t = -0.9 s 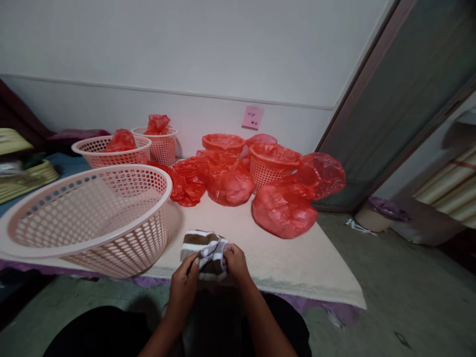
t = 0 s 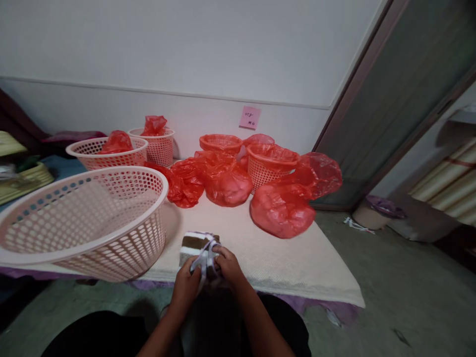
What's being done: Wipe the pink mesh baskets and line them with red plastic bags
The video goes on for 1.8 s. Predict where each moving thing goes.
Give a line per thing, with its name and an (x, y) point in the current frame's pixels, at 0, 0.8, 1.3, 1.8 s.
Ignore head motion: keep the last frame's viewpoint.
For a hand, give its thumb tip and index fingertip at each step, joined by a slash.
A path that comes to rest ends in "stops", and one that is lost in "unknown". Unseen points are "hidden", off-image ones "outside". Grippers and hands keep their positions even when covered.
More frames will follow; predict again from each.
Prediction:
left hand: (201, 264)/(203, 258) (189, 261)/(187, 255) (204, 271)/(200, 261) (201, 268)/(205, 260)
right hand: (216, 258)/(210, 249) (221, 248)/(220, 245) (211, 252)/(208, 242) (211, 246)/(199, 255)

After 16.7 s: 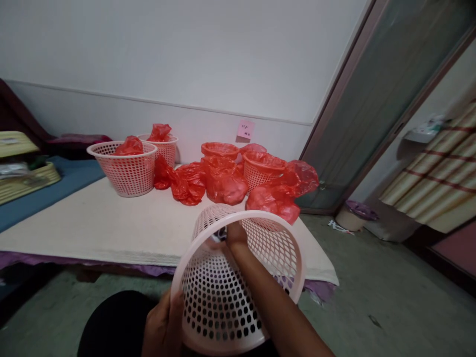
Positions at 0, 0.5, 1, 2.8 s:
striped cloth: (220, 236) (216, 247) (212, 260) hidden
pink mesh basket: (237, 276) (239, 274) (241, 277) (246, 280)
left hand: (180, 291)/(187, 293) (186, 287)/(194, 300) (188, 291)/(194, 302) (188, 294)/(192, 313)

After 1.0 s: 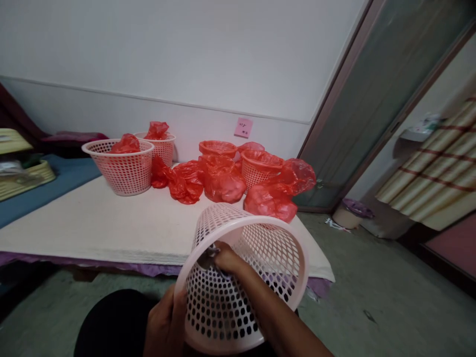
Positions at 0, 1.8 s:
left hand: (185, 289)/(191, 300) (184, 292)/(189, 310)
right hand: (206, 255)/(202, 253) (215, 247)/(212, 239)

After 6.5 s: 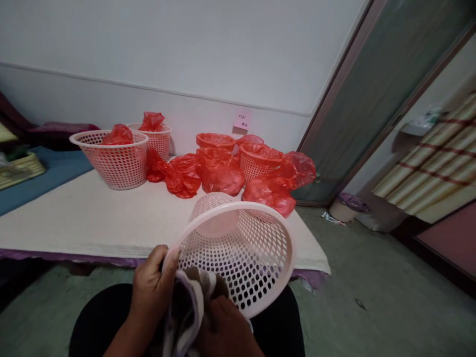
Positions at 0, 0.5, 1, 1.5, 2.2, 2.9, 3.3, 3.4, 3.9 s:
striped cloth: (192, 305) (200, 296) hidden hidden (181, 280) (175, 289) (184, 281) (194, 261) (197, 254)
pink mesh basket: (231, 255) (227, 247) (221, 254) (221, 269) (219, 266) (218, 249) (223, 263) (224, 266) (227, 268)
left hand: (175, 251)/(170, 271) (183, 230)/(171, 251) (163, 267)/(164, 283) (168, 287)/(161, 314) (160, 267)/(157, 287) (159, 260)/(159, 267) (154, 274)/(155, 280) (156, 275)/(157, 281) (164, 275)/(161, 279)
right hand: (197, 321)/(195, 316) (209, 300)/(205, 290) unknown

